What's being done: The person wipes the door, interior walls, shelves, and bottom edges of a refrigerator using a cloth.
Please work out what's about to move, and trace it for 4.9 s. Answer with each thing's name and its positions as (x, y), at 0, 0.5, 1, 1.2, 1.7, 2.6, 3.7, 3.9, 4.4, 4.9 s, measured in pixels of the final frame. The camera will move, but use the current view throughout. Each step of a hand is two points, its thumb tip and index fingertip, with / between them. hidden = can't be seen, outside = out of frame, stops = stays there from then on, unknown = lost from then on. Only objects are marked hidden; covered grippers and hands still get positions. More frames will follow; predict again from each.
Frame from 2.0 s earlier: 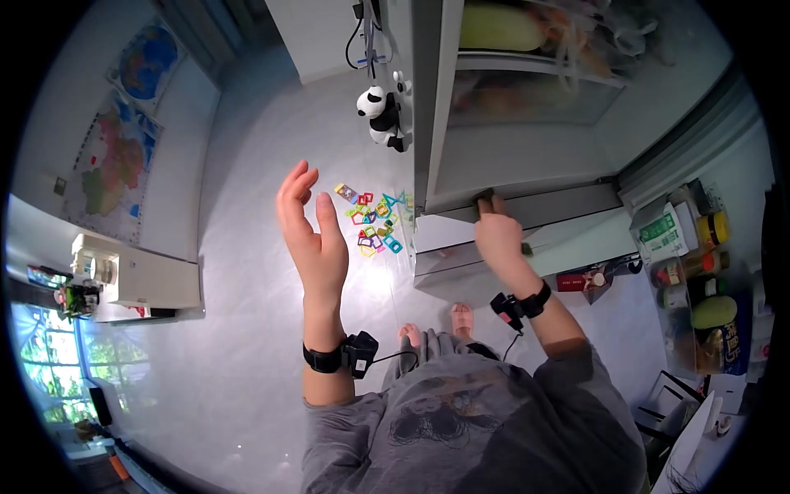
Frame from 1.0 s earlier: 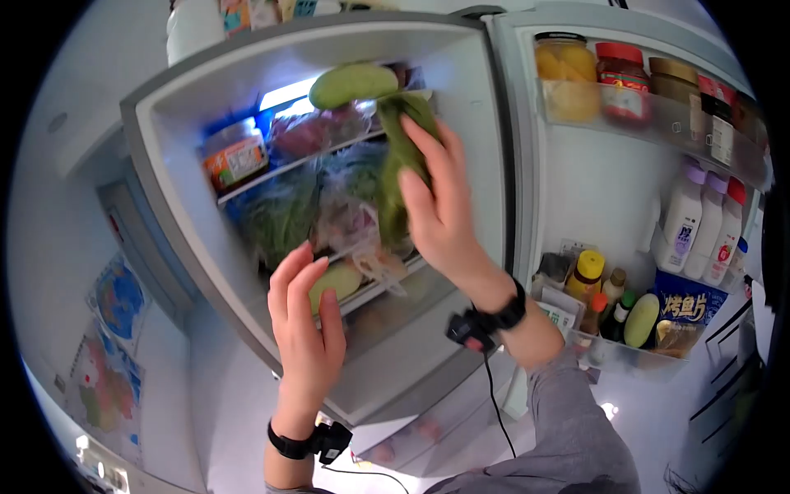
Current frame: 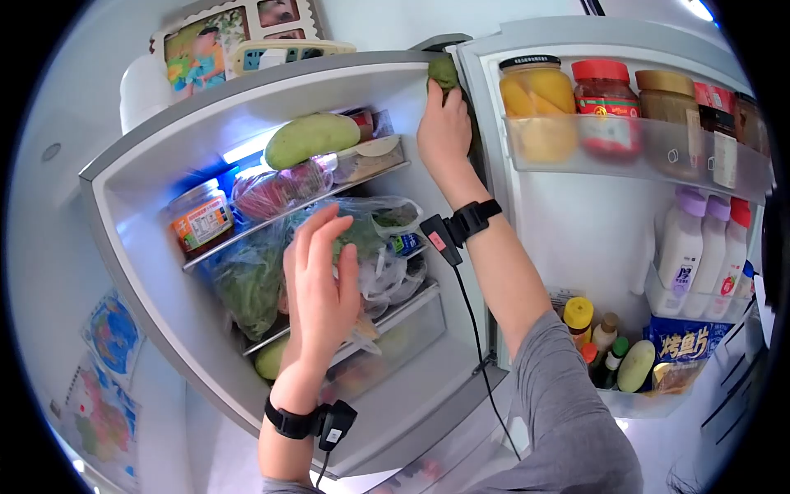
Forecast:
olive green cloth: (446, 82) (446, 89) (472, 203) (474, 243) (394, 220) (163, 192) (184, 171) (137, 223) (175, 285) (173, 280)
left hand: (344, 247)/(343, 219) (364, 246)/(363, 223) (374, 279)/(373, 259) (370, 297)/(369, 279) (309, 336)/(307, 318) (177, 357)/(167, 335) (176, 369)/(167, 344) (171, 374)/(164, 349) (173, 376)/(152, 351) (170, 395)/(150, 369)
right hand: (433, 105)/(436, 75) (424, 92)/(441, 62) (457, 220)/(472, 185) (463, 255)/(478, 221) (394, 208)/(398, 167) (153, 205)/(169, 171) (157, 180)/(181, 142) (131, 213)/(136, 177) (151, 323)/(149, 265) (146, 323)/(166, 255)

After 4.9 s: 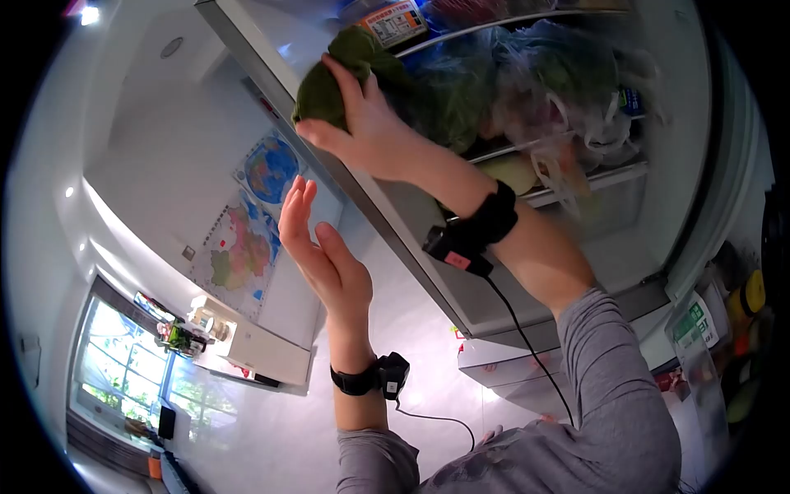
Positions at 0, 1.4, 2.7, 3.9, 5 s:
olive green cloth: (346, 84) (410, 193) (491, 334) (421, 220) (438, 211)
left hand: (321, 223)/(299, 191) (365, 279)/(357, 253) (397, 312)/(370, 293) (407, 278)/(390, 250) (409, 276)/(389, 249)
right hand: (301, 137)/(335, 59) (382, 236)/(409, 166) (495, 352)/(494, 317) (419, 248)/(412, 215) (440, 240)/(427, 216)

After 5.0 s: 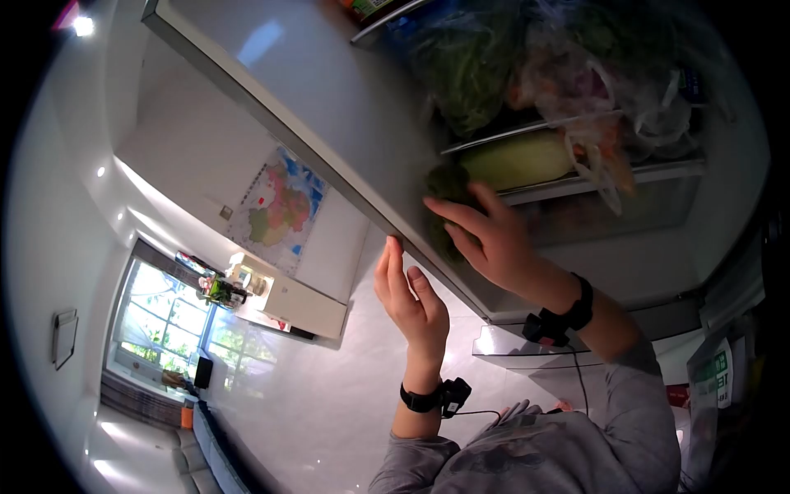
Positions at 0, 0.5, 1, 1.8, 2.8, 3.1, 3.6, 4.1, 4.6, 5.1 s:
olive green cloth: (447, 200) (416, 190) (391, 144) (308, 72) (526, 331) (576, 263) (502, 350) (479, 297) (490, 339) (574, 335)
left hand: (413, 268)/(392, 238) (416, 268)/(394, 238) (415, 268)/(393, 238) (418, 270)/(400, 236) (410, 308)/(427, 293) (423, 322)/(440, 309) (406, 338)/(422, 327) unknown
right hand: (450, 232)/(431, 206) (424, 217)/(397, 191) (398, 171)/(368, 142) (283, 84)/(302, 34) (520, 328)/(529, 304) (572, 279)/(574, 257) (508, 361)/(497, 343) (491, 306)/(475, 301) (483, 352)/(478, 339) (569, 347)/(571, 323)

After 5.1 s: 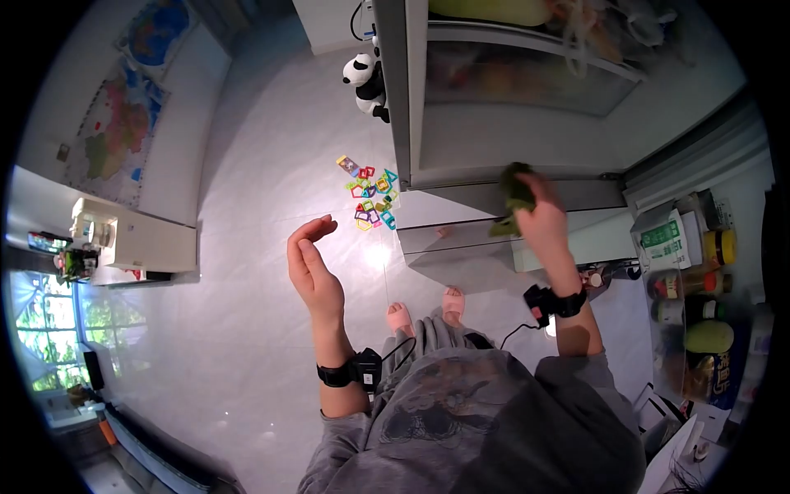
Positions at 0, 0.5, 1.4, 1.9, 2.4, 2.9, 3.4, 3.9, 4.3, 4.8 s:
olive green cloth: (515, 198) (393, 206) (354, 274) (535, 206) (598, 224) (596, 211) (613, 203) (613, 209) (602, 209) (606, 202)
left hand: (302, 238)/(320, 221) (293, 230)/(312, 216) (293, 218)/(314, 206) (497, 189)/(508, 190) (553, 206)/(556, 209) (595, 222)/(589, 209) (614, 192)/(618, 181) (611, 189)/(614, 187) (610, 205)/(618, 200) (604, 197)/(606, 189)
right hand: (510, 211)/(508, 184) (386, 226)/(381, 200) (362, 282)/(342, 259) (526, 222)/(533, 197) (592, 243)/(603, 224) (582, 238)/(602, 211) (602, 230)/(610, 219) (616, 233)/(618, 231) (618, 239)/(623, 237) (605, 234)/(613, 228)

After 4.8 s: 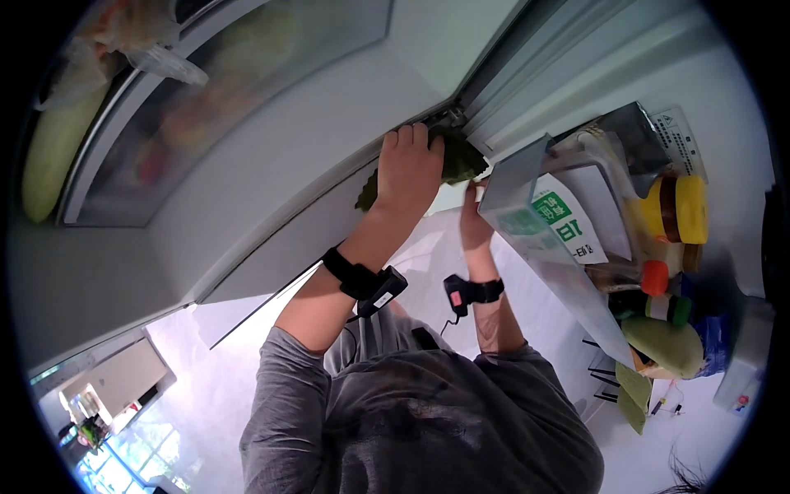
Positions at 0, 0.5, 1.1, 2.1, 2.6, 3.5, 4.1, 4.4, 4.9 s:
olive green cloth: (438, 163) (415, 163) (408, 162) (412, 161) (409, 164) (406, 160) (420, 161) (408, 169) (419, 165)
left hand: (430, 158)/(432, 142) (441, 162)/(447, 139) (448, 177)/(456, 150) (445, 184)/(451, 149) (454, 181)/(461, 147) (444, 181)/(461, 153) (430, 187)/(431, 143) (414, 197)/(404, 151) (415, 195)/(408, 147)
right hand: (469, 187)/(478, 175) (447, 182)/(461, 146) (462, 189)/(474, 158) (467, 180)/(475, 148) (460, 183)/(479, 150) (469, 180)/(482, 152) (465, 178)/(473, 150) (457, 184)/(466, 150) (457, 179)/(462, 133)

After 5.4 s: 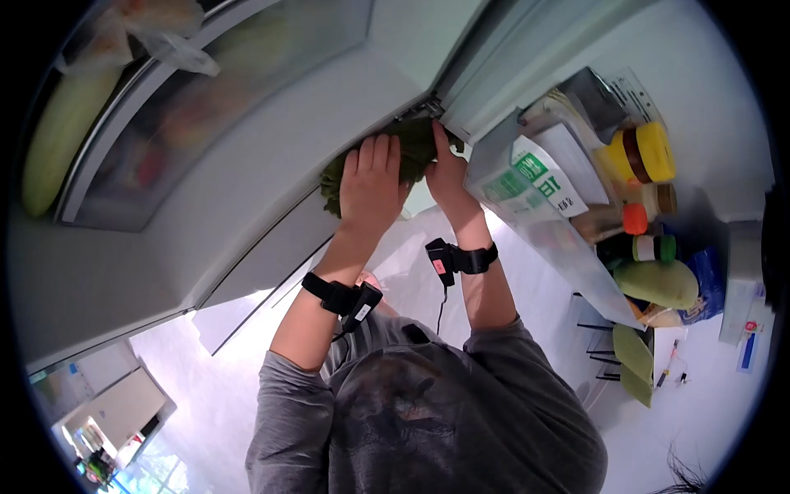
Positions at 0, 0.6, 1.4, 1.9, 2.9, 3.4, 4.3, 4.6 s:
olive green cloth: (405, 154) (401, 155) (404, 155) (399, 152) (404, 157) (362, 185) (234, 371) (251, 392)
left hand: (403, 182)/(394, 138) (403, 183)/(394, 139) (401, 184)/(394, 139) (402, 185)/(397, 139) (402, 186)/(406, 143) (364, 219)/(363, 176) (218, 373)/(215, 360) (237, 394)/(233, 383)
right hand: (435, 163)/(440, 120) (439, 167)/(457, 132) (440, 176)/(445, 135) (432, 166)/(437, 125) (446, 172)/(459, 136) (380, 209)/(379, 157) (237, 372)/(223, 361) (315, 373)/(295, 356)

